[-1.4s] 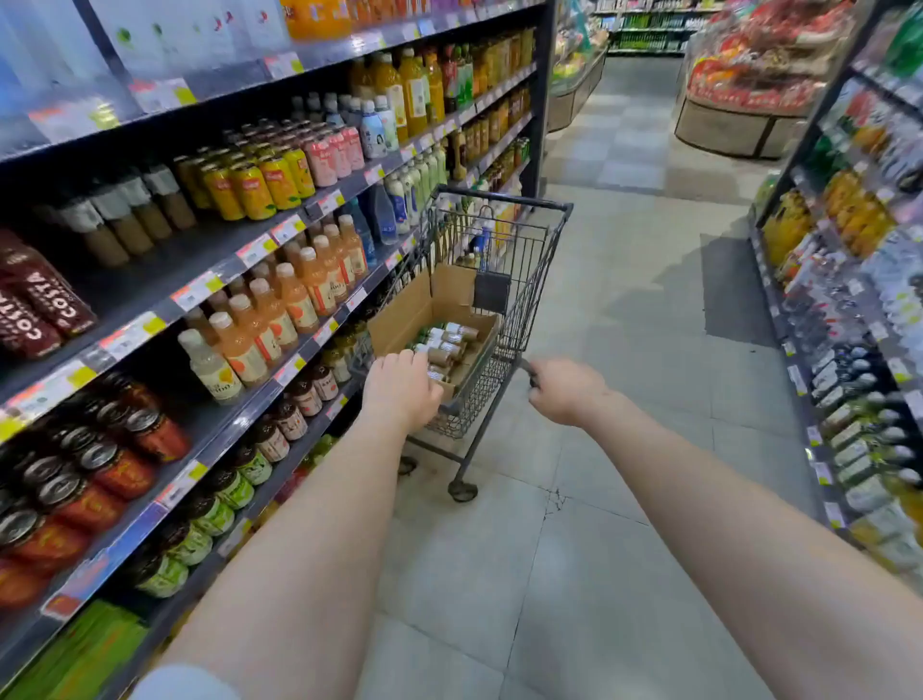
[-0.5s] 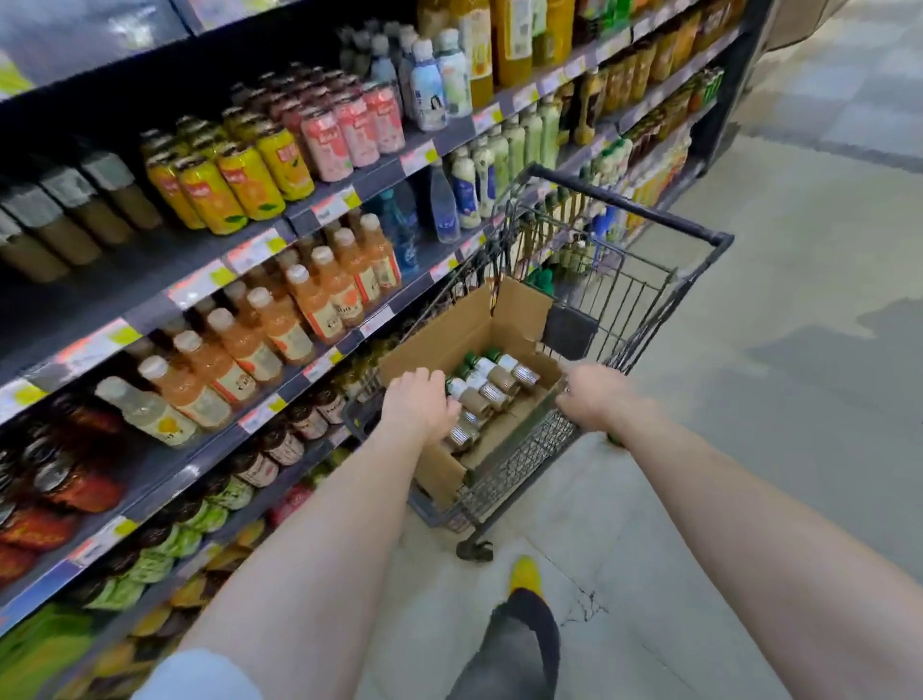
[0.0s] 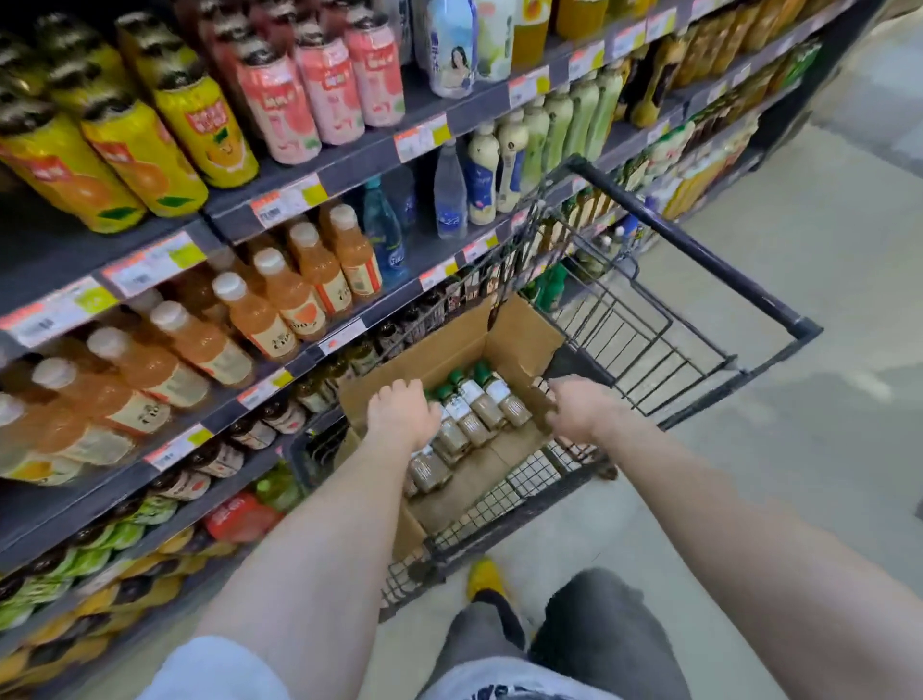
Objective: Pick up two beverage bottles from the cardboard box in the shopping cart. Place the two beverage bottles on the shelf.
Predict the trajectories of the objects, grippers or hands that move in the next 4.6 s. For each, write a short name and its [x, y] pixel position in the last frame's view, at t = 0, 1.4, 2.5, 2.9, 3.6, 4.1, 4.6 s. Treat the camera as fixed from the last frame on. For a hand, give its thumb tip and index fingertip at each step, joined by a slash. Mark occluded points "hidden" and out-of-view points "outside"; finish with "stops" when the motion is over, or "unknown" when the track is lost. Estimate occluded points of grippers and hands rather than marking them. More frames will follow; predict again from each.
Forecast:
green-capped Starbucks coffee bottle: [505, 397] [498, 390] [476, 361] [443, 341] [382, 412] outside outside
green-capped Starbucks coffee bottle: [448, 430] [438, 413] [429, 387] [375, 359] [235, 579] outside outside
left hand: [432, 401]/[414, 393] [456, 414]/[428, 413] [444, 384]/[411, 380] [398, 370]/[353, 357] [284, 540]/[154, 541] outside outside
right hand: [553, 416]/[552, 399] [502, 403]/[504, 392] [468, 373]/[472, 351] [435, 364]/[435, 329] [372, 468]/[352, 350] outside outside

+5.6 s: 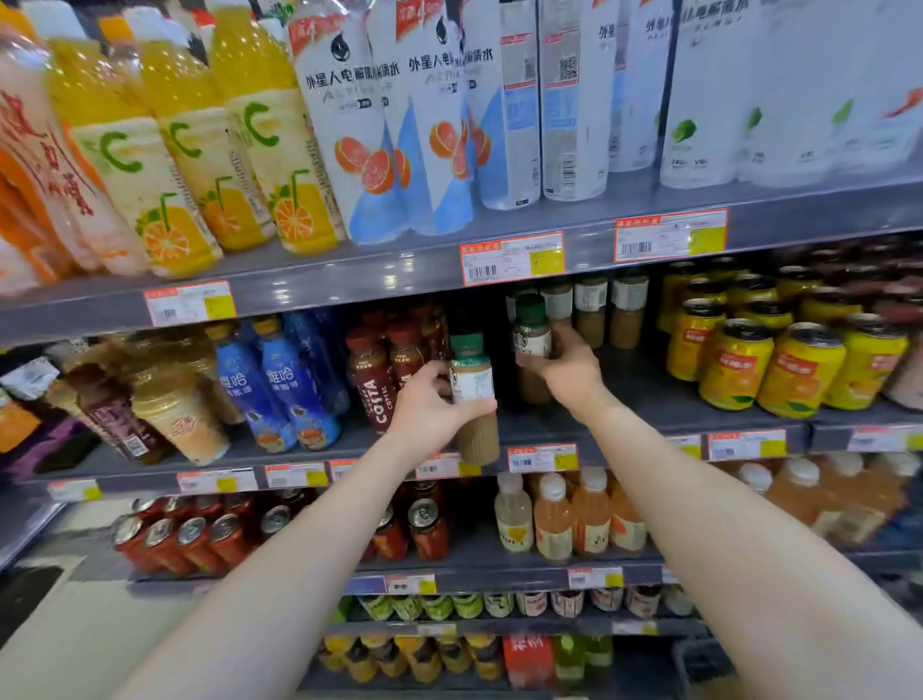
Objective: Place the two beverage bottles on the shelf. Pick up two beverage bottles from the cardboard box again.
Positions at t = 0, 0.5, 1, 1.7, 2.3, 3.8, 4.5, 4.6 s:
green-capped Starbucks coffee bottle: [534, 349] [526, 338] [526, 329] stops
green-capped Starbucks coffee bottle: [475, 398] [468, 390] [471, 381] [515, 358] [569, 347] [558, 327] stops
left hand: [495, 403]/[463, 373] [487, 393]/[458, 363] [490, 381]/[463, 356] [531, 362]/[504, 332] [572, 357]/[552, 346] [559, 382]/[556, 361] [646, 653]/[635, 610] outside/[680, 669]
right hand: [513, 357]/[536, 329] [507, 346]/[529, 325] [510, 336]/[528, 321] [537, 378]/[523, 351] [562, 372]/[576, 344] [577, 362]/[594, 337] [758, 681]/[757, 618] outside

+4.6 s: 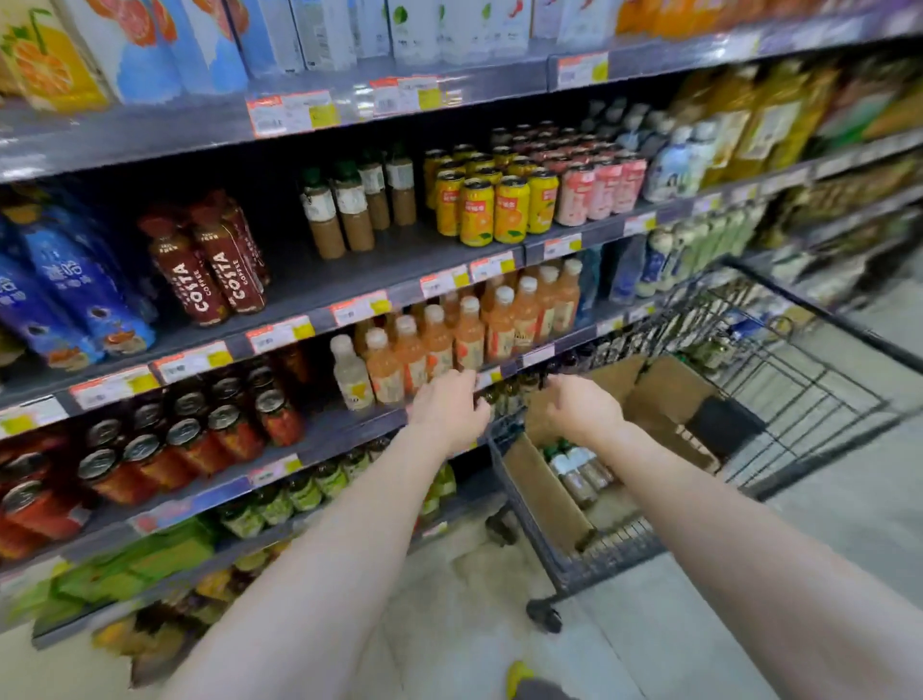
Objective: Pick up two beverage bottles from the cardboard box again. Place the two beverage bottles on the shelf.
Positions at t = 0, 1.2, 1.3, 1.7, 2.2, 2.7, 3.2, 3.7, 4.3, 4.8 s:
green-capped Starbucks coffee bottle: hidden [621, 441] [621, 441] [621, 441] [621, 441] [619, 441] [620, 424] [637, 375] [663, 351] [521, 350]
green-capped Starbucks coffee bottle: hidden [560, 476] [560, 476] [560, 476] [560, 476] [562, 478] [588, 431] [593, 376] [616, 363] [462, 376]
left hand: [485, 396]/[475, 386] [623, 441]/[604, 440] [615, 437]/[596, 437] [598, 436]/[578, 438] [587, 446]/[564, 448] [577, 470]/[543, 474] [599, 427]/[572, 421] [612, 373]/[575, 362] [652, 362]/[592, 341] [498, 375]/[439, 354]
right hand: [554, 403]/[549, 376] [712, 442]/[698, 433] [704, 438]/[694, 431] [671, 424]/[666, 423] [641, 431]/[644, 426] [609, 440]/[619, 433] [614, 422]/[619, 412] [627, 378]/[632, 366] [652, 355]/[654, 324] [500, 355]/[508, 313]

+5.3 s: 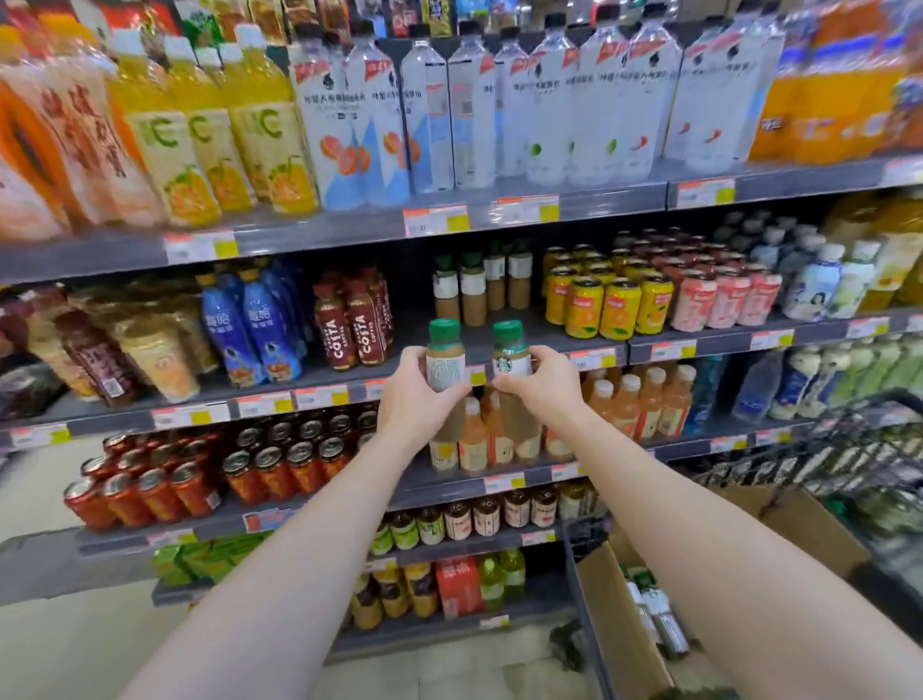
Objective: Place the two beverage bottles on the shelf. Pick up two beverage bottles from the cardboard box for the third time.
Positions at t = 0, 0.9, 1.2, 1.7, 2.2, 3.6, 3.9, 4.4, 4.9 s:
green-capped Starbucks coffee bottle: [513, 378] [512, 298] [506, 291] [501, 286] hidden [500, 287] stops
green-capped Starbucks coffee bottle: [447, 378] [478, 318] [479, 311] [474, 309] [507, 300] [526, 284] stops
left hand: [469, 382]/[436, 356] [495, 315]/[468, 299] [497, 312]/[470, 291] [490, 309]/[466, 290] [522, 301]/[502, 286] [512, 307]/[512, 301] [507, 325]/[506, 318] [517, 362]/[513, 350] [566, 543]/[551, 518]
right hand: [496, 380]/[515, 360] [501, 299]/[514, 286] [495, 292]/[506, 280] [491, 289]/[504, 282] [514, 316]/[515, 299] [528, 308]/[533, 301] [533, 325]/[529, 314] [550, 359]/[544, 343] [641, 555]/[641, 533]

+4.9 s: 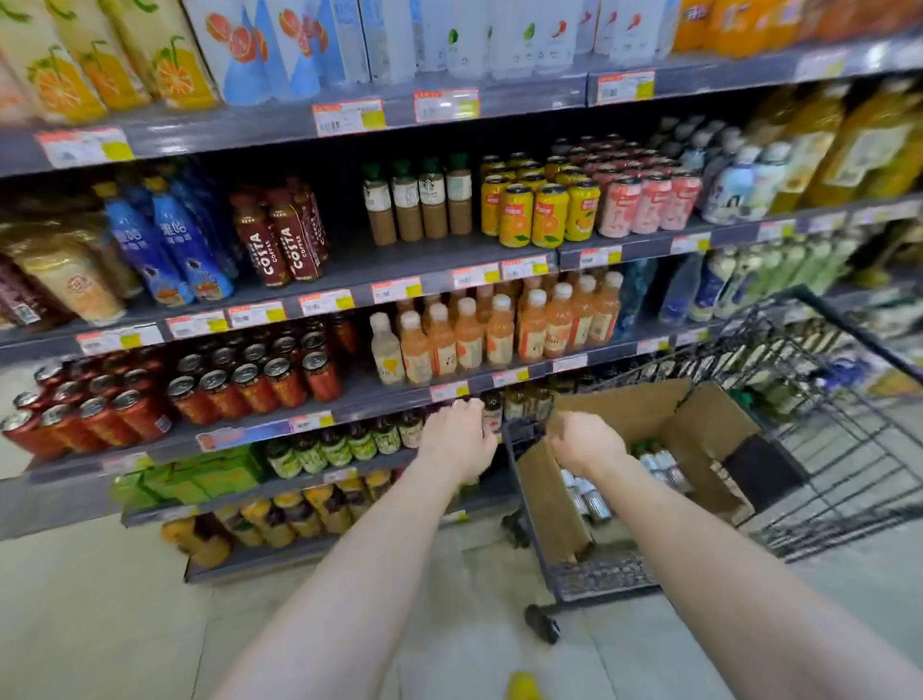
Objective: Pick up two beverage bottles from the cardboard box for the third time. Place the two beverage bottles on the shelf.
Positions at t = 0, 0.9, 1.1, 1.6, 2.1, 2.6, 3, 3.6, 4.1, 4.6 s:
green-capped Starbucks coffee bottle: hidden [633, 478] [633, 478] [633, 478] [633, 478] [629, 476] [632, 476] [651, 445] [667, 400] [654, 361]
green-capped Starbucks coffee bottle: hidden hidden [588, 492] [588, 492] [588, 492] [587, 489] [590, 501] [610, 460] [618, 422] [582, 381]
left hand: [488, 428]/[478, 410] [682, 475]/[656, 464] [665, 474]/[639, 468] [622, 447]/[599, 443] [601, 467]/[584, 466] [605, 484]/[570, 472] [604, 488]/[569, 481] [632, 440]/[590, 444] [648, 415]/[594, 402] [613, 364]/[543, 344]
right hand: [555, 434]/[558, 418] [757, 487]/[741, 480] [743, 478]/[734, 475] [682, 446]/[682, 444] [655, 462]/[646, 453] [620, 473]/[633, 467] [621, 471]/[633, 461] [639, 440]/[654, 431] [653, 404]/[663, 383] [629, 363]/[633, 323]

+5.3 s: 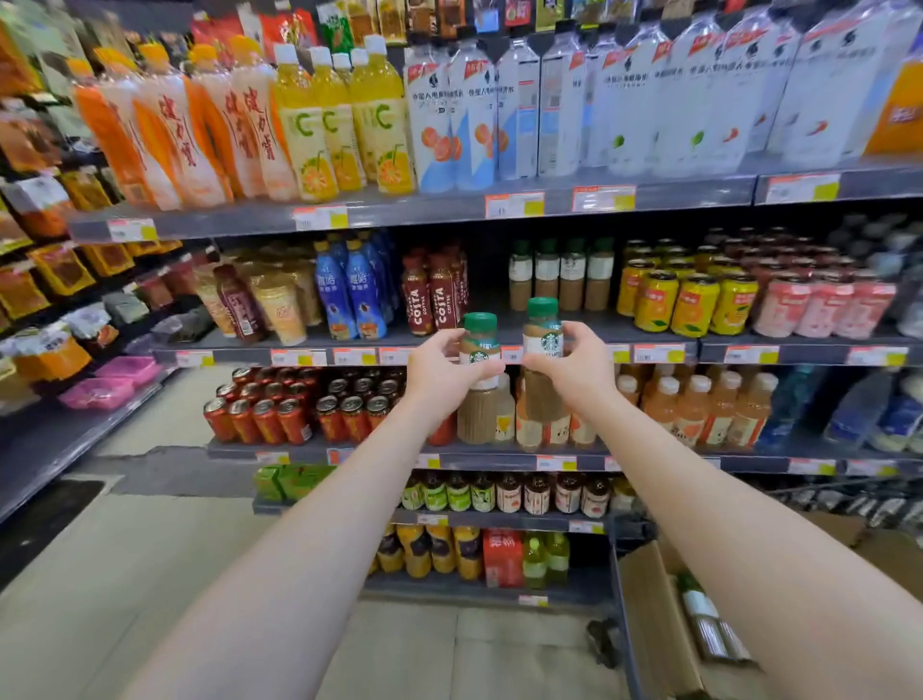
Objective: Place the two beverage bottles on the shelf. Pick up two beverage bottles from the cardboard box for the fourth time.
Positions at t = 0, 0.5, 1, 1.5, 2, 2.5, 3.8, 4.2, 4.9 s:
green-capped Starbucks coffee bottle: [542, 358] [528, 301] [526, 295] [522, 286] stops
green-capped Starbucks coffee bottle: [480, 375] [488, 325] [489, 304] [485, 301] [507, 299] [545, 293] [546, 282] stops
left hand: [502, 362]/[466, 331] [504, 313]/[483, 290] [502, 287]/[481, 275] [497, 286]/[479, 273] [518, 285]/[501, 269] [547, 284]/[533, 280] [540, 302]/[541, 288] [540, 343]/[538, 333] [700, 545]/[683, 530]
right hand: [523, 353]/[552, 326] [511, 292]/[541, 274] [513, 288]/[535, 271] [513, 282]/[534, 264] [526, 295]/[536, 285] [544, 292]/[553, 283] [547, 293]/[559, 285] [579, 338]/[586, 316] [814, 613]/[811, 592]

